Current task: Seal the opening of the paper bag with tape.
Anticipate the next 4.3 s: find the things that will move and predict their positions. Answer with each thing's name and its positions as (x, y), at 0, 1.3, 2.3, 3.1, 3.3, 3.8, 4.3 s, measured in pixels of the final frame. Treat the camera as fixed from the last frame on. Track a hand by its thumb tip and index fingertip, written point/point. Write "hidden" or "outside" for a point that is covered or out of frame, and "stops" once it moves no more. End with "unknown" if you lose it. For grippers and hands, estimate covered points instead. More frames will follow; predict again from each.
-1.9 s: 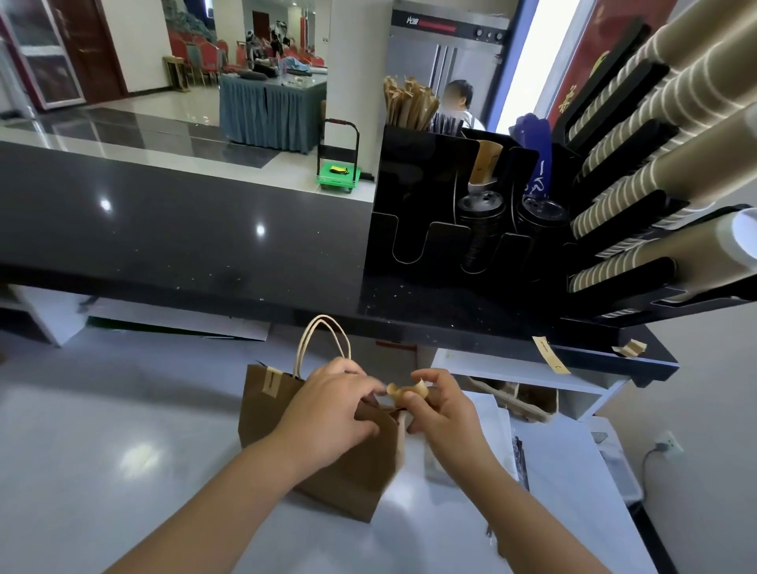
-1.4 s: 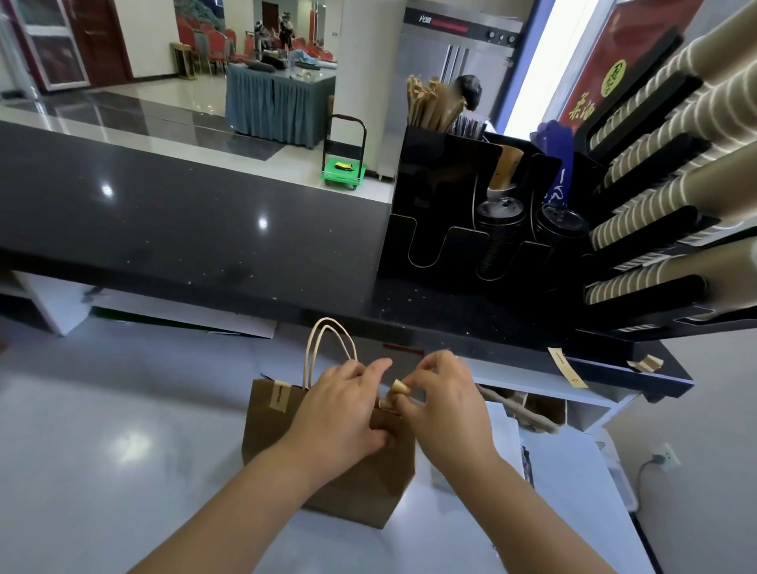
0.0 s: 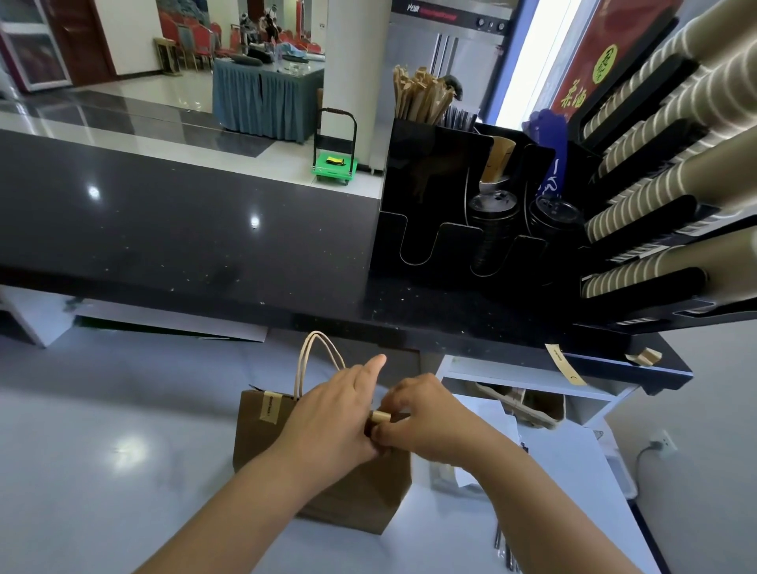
brown paper bag with handles: (323, 460) (323, 463) (325, 464) (327, 470) (330, 475) (318, 471) (314, 466)
tan strip of sealing tape: (380, 417) (380, 425) (379, 432) (378, 438) (378, 433) stops
left hand: (393, 426)/(384, 337) (371, 419)/(402, 377) (388, 433)/(379, 423) (376, 430)/(403, 401) (330, 418)/(347, 402) (274, 416)/(280, 398) (279, 414)/(274, 381)
right hand: (367, 423)/(374, 425) (376, 425)/(376, 434) (386, 445)/(400, 395) (387, 447)/(399, 404) (388, 440)/(388, 400) (375, 425)/(370, 415) (366, 426)/(367, 420)

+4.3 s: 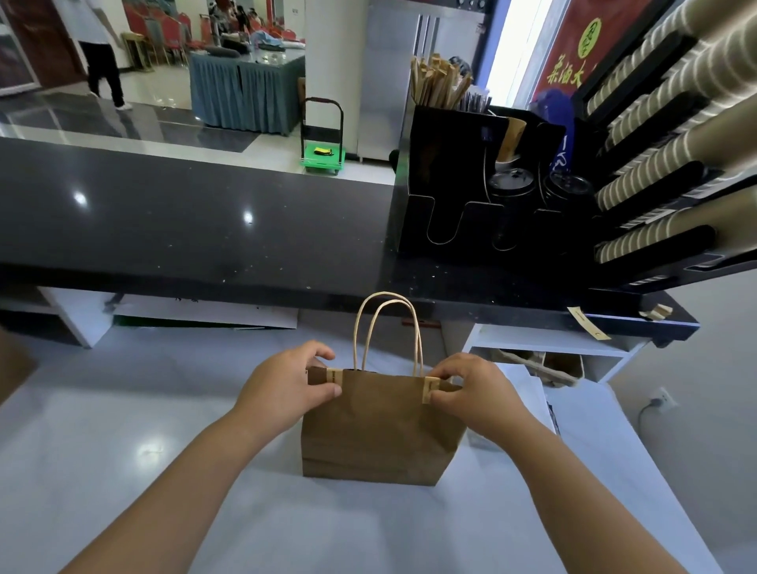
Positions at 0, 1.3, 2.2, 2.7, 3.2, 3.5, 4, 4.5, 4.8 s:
brown paper bag with handles: (380, 426) (245, 513) outside hidden hidden outside outside outside outside
tan strip of sealing tape: (431, 389) hidden hidden hidden hidden outside outside hidden hidden
left hand: (342, 384)/(335, 355) (155, 548)/(137, 534) unknown
right hand: (421, 389)/(421, 383) (232, 411)/(239, 416) unknown

